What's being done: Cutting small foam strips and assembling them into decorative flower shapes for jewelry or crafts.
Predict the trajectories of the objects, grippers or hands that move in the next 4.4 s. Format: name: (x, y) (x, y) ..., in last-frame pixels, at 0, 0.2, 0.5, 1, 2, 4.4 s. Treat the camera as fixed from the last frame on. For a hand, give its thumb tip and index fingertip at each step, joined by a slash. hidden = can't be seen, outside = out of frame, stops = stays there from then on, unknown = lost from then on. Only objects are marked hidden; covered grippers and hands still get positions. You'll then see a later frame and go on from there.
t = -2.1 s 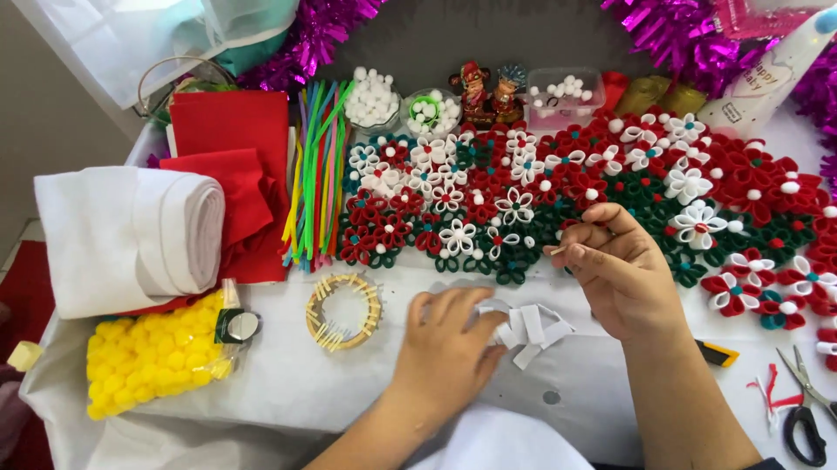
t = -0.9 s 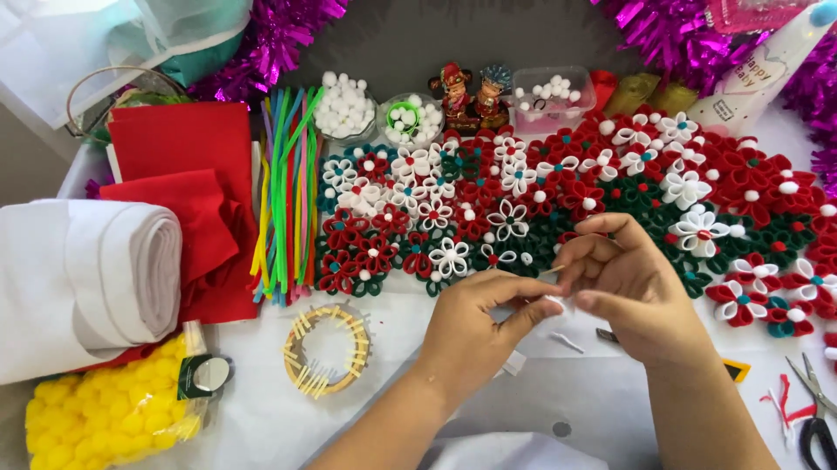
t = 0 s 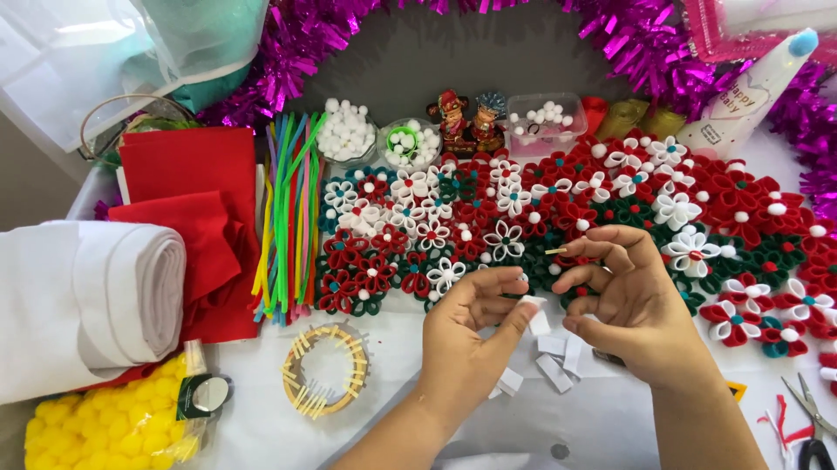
small wooden stick: (556, 251) (550, 253) (547, 262) (536, 268) (538, 271) (557, 276)
small white foam strip: (532, 303) (543, 320) (539, 306) (548, 320) (549, 332) hidden
left hand: (535, 309)/(521, 274) (550, 325)/(522, 276) (534, 308)/(520, 275) (546, 326)/(530, 291) (547, 342)/(538, 290) outside
right hand: (569, 319)/(592, 244) (563, 329)/(585, 246) (558, 331)/(578, 245) (557, 333)/(573, 242) (552, 339)/(565, 246) (564, 308)/(587, 242)

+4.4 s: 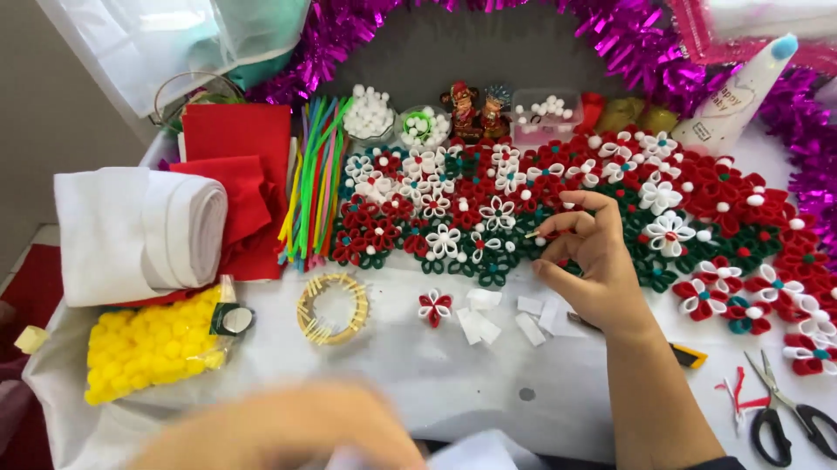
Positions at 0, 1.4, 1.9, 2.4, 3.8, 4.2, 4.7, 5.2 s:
small wooden stick: (534, 234) (542, 230) (541, 235) (530, 233) (552, 224) (557, 213) (493, 241) (529, 227)
teal foam strip: hidden hidden hidden (342, 190) (511, 246) (459, 208) (422, 192) (485, 232)
right hand: (537, 262)/(560, 204) (533, 254)/(560, 200) (534, 255)/(559, 200) (528, 249)/(558, 197) (523, 258)/(590, 265) (530, 254)/(609, 229) (491, 282)/(528, 224) (518, 264)/(574, 216)

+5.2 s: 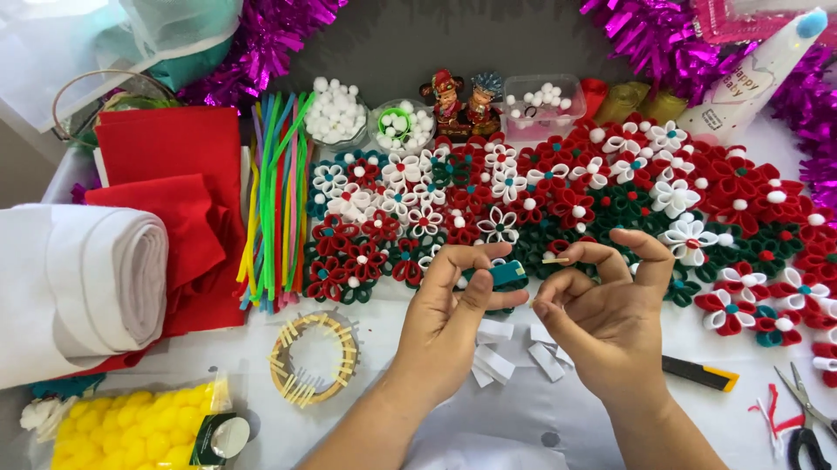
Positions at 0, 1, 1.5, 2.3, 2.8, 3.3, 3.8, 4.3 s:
small wooden stick: (555, 260) (597, 261) (575, 267) (577, 275) (564, 268) (566, 262) (562, 262) (585, 267)
teal foam strip: (506, 274) (530, 299) (531, 306) (522, 315) (499, 303) (508, 314) stops
left hand: (484, 272)/(491, 274) (521, 297)/(525, 295) (530, 309)/(537, 299) (536, 311)/(525, 307) (501, 299)/(496, 306) (516, 310)/(513, 315) stops
right hand: (544, 305)/(612, 247) (564, 309)/(680, 267) (562, 328)/(651, 259) (563, 327)/(648, 252) (560, 324)/(623, 240) (560, 308)/(617, 239) (557, 316)/(613, 239) (557, 309)/(629, 248)

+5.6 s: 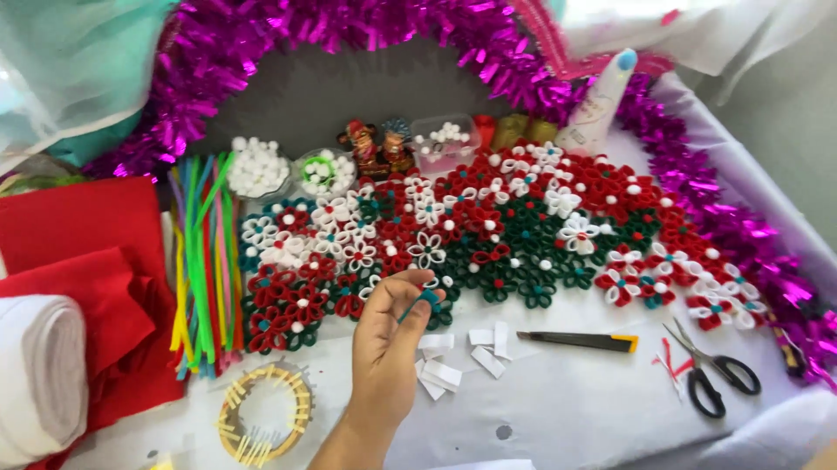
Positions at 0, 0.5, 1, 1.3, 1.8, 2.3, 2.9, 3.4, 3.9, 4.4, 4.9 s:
small wooden stick: hidden hidden hidden (455, 267) (477, 277) (490, 333) hidden hidden hidden (465, 305) (455, 328)
teal foam strip: (425, 302) (420, 297) (425, 283) (423, 283) (401, 276) (398, 270) (403, 269) (410, 270) (419, 274) (415, 264) (412, 258)
left hand: (422, 302)/(425, 300) (420, 301)/(418, 302) (422, 291)/(420, 280) (418, 290)/(416, 278) (404, 288)/(400, 287) (408, 289)/(404, 265) (414, 291)/(409, 264) (425, 296)/(417, 265) (432, 300)/(427, 268) (447, 312)/(419, 255) (444, 317)/(412, 249)

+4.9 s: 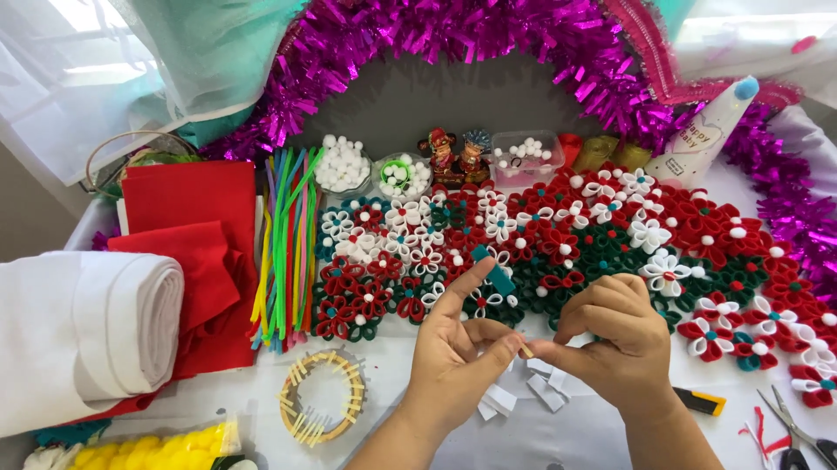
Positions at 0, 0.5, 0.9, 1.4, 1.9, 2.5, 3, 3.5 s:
small wooden stick: (526, 350) (515, 324) (478, 317) hidden hidden hidden (430, 212) (429, 223)
teal foam strip: (492, 270) (474, 262) (473, 286) (468, 297) (453, 277) (428, 214) (468, 237) (466, 242)
black-handled scissors: (793, 432) (799, 438) (808, 431) outside outside (526, 294) (502, 312) (496, 321)
left hand: (519, 336)/(491, 262) (483, 320)/(459, 257) (468, 297)/(464, 269) (462, 296)/(455, 283) (429, 288)/(442, 308) (405, 211)/(417, 264) (450, 240)/(445, 270) (445, 247)/(442, 283)
right hand: (525, 348)/(565, 347) (768, 439)/(790, 420) outside unknown

